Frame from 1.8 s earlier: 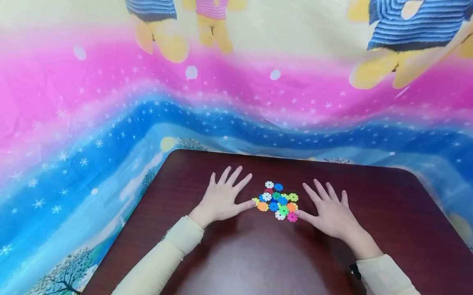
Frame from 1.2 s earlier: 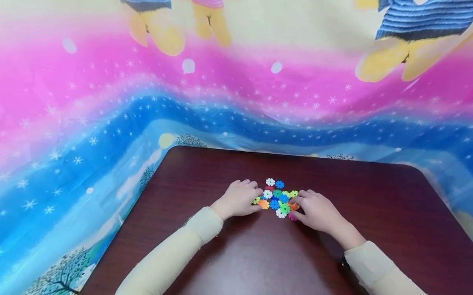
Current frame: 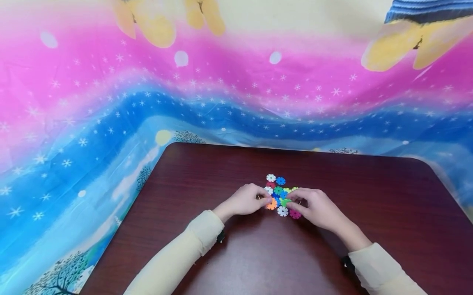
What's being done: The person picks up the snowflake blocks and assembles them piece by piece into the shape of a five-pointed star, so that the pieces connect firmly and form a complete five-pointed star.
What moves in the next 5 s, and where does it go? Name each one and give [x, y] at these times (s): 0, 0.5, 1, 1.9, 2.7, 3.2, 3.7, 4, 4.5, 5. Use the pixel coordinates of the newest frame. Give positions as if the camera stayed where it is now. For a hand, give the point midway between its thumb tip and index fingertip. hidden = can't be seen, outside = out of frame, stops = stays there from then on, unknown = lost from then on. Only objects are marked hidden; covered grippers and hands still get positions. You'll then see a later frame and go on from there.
orange snowflake block: [271, 204] [275, 203] [274, 205] [272, 198] [277, 200] [276, 203] [270, 199] [256, 196] [237, 201] [232, 203]
light green snowflake block: [285, 202] [283, 202] [281, 203] [280, 197] [284, 196] [282, 199] [277, 196] [262, 193] [244, 197] [240, 199]
pink snowflake block: [295, 213] [295, 213] [295, 213] [297, 208] [286, 202] [283, 204] [278, 202] [263, 199] [244, 205] [241, 206]
left hand: [274, 204] [278, 202] [278, 203] [275, 197] [280, 201] [280, 204] [272, 201] [258, 198] [238, 204] [238, 190]
right hand: [289, 206] [287, 207] [286, 209] [298, 212] [288, 206] [286, 208] [289, 204] [300, 201] [294, 204] [295, 204]

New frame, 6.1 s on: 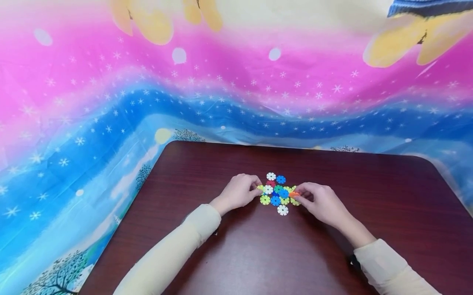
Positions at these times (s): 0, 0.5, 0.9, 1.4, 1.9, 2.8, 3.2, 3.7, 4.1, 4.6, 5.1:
yellow snowflake block: [261, 189] [276, 195] [277, 197] [278, 197] [267, 188] [271, 192] [273, 195] [275, 200] [265, 191] [240, 185] [236, 189]
orange snowflake block: [294, 194] [287, 195] [287, 196] [285, 197] [275, 188] [278, 195] [280, 200] [282, 206] [271, 196] [246, 189] [244, 189]
white snowflake block: [282, 210] [282, 210] [282, 210] [282, 210] [282, 210] [284, 194] [283, 194] [282, 198] [273, 189] [245, 183] [242, 183]
left hand: [265, 190] [279, 194] [281, 196] [281, 196] [269, 188] [273, 191] [276, 194] [278, 198] [267, 189] [241, 184] [237, 181]
right hand: [296, 198] [289, 200] [290, 201] [288, 202] [287, 209] [288, 196] [286, 197] [285, 203] [289, 195] [298, 201] [298, 203]

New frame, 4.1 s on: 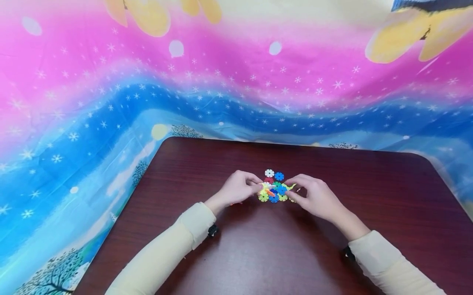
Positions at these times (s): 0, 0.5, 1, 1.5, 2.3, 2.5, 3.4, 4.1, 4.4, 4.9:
yellow snowflake block: [265, 188] [238, 182] [235, 186] stops
orange snowflake block: [271, 193] [244, 186] [243, 186] hidden hidden hidden hidden hidden hidden hidden
white snowflake block: [272, 186] [244, 180] stops
yellow snowflake block: [263, 197] [263, 197] [263, 197] [264, 196] [266, 195] [267, 195] [276, 197] [268, 195] stops
yellow snowflake block: [293, 197] [293, 197] [295, 196] [297, 197] [294, 196] [293, 194] [284, 196] [277, 195] stops
left hand: [266, 187] [240, 181] [236, 178] [267, 197] [268, 196] [270, 195] [278, 197] [270, 194] stops
right hand: [288, 192] [296, 198] [297, 200] [297, 199] [296, 197] [295, 197] [285, 200] [288, 191] stops

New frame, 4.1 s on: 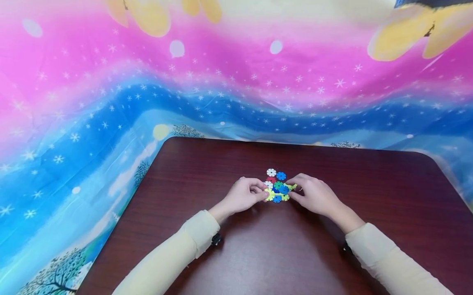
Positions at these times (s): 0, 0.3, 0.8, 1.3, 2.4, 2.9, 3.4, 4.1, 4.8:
yellow snowflake block: [270, 195] [268, 195] [270, 196] [272, 199] [272, 201] [269, 205] [259, 206] stops
yellow snowflake block: [279, 195] [277, 195] [277, 197] [280, 203] [280, 206] [277, 210] [265, 211] stops
blue snowflake block: [285, 190] [283, 189] [283, 188] [280, 195] [279, 198] [275, 202] [265, 204] stops
left hand: [271, 194] [270, 195] [272, 194] [274, 196] [276, 199] [272, 203] [261, 204] [266, 180] [275, 184]
right hand: [290, 191] [287, 190] [287, 192] [286, 198] [283, 202] [286, 198] [298, 187] [302, 185] [298, 188]

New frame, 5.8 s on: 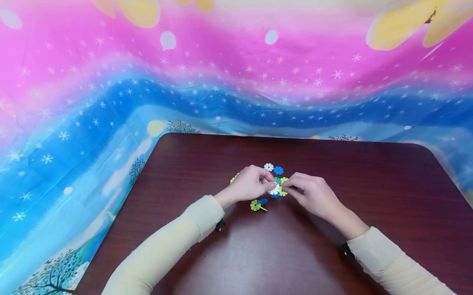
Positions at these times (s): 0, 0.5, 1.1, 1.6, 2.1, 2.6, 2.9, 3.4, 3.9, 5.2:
white snowflake block: [274, 188] [272, 192] [265, 188] [266, 188] [268, 189] [271, 192] [270, 191] [261, 186] [253, 189] [251, 193]
yellow snowflake block: [283, 186] [280, 190] [273, 188] [274, 190] [276, 192] [279, 196] [278, 195] [268, 190] [259, 193] [259, 195]
yellow snowflake block: [283, 193] [283, 192] [283, 191] [286, 190] [282, 189] [281, 188] [278, 188] [268, 184] [260, 188] [259, 190]
left hand: [279, 186] [277, 188] [271, 186] [270, 186] [273, 187] [275, 188] [275, 188] [265, 183] [258, 185] [262, 183]
right hand: [286, 191] [282, 192] [285, 192] [287, 192] [283, 191] [281, 194] [280, 194] [286, 183] [285, 184] [290, 182]

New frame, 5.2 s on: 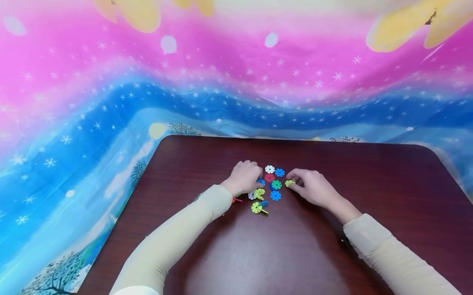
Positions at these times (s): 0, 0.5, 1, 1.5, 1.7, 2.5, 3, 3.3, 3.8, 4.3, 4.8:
blue snowflake block: [261, 183] [266, 173] [274, 180] [275, 180] [275, 181] [266, 178] [264, 178] [266, 181] [270, 185] [267, 189] [258, 185]
yellow snowflake block: [290, 184] [289, 181] [285, 181] [283, 180] [283, 181] [274, 180] [272, 182] [273, 185] [277, 190] [274, 195] [265, 191]
blue snowflake block: [276, 195] [276, 195] [276, 195] [276, 195] [276, 195] [275, 195] [280, 196] [278, 179] [278, 183] [275, 187] [264, 183]
left hand: [263, 185] [269, 174] [277, 178] [276, 178] [277, 178] [268, 176] [268, 176] [270, 179] [274, 183] [272, 187] [261, 184]
right hand: [291, 184] [291, 184] [287, 185] [286, 184] [285, 184] [283, 200] [282, 195] [284, 183] [283, 186] [278, 191] [279, 183]

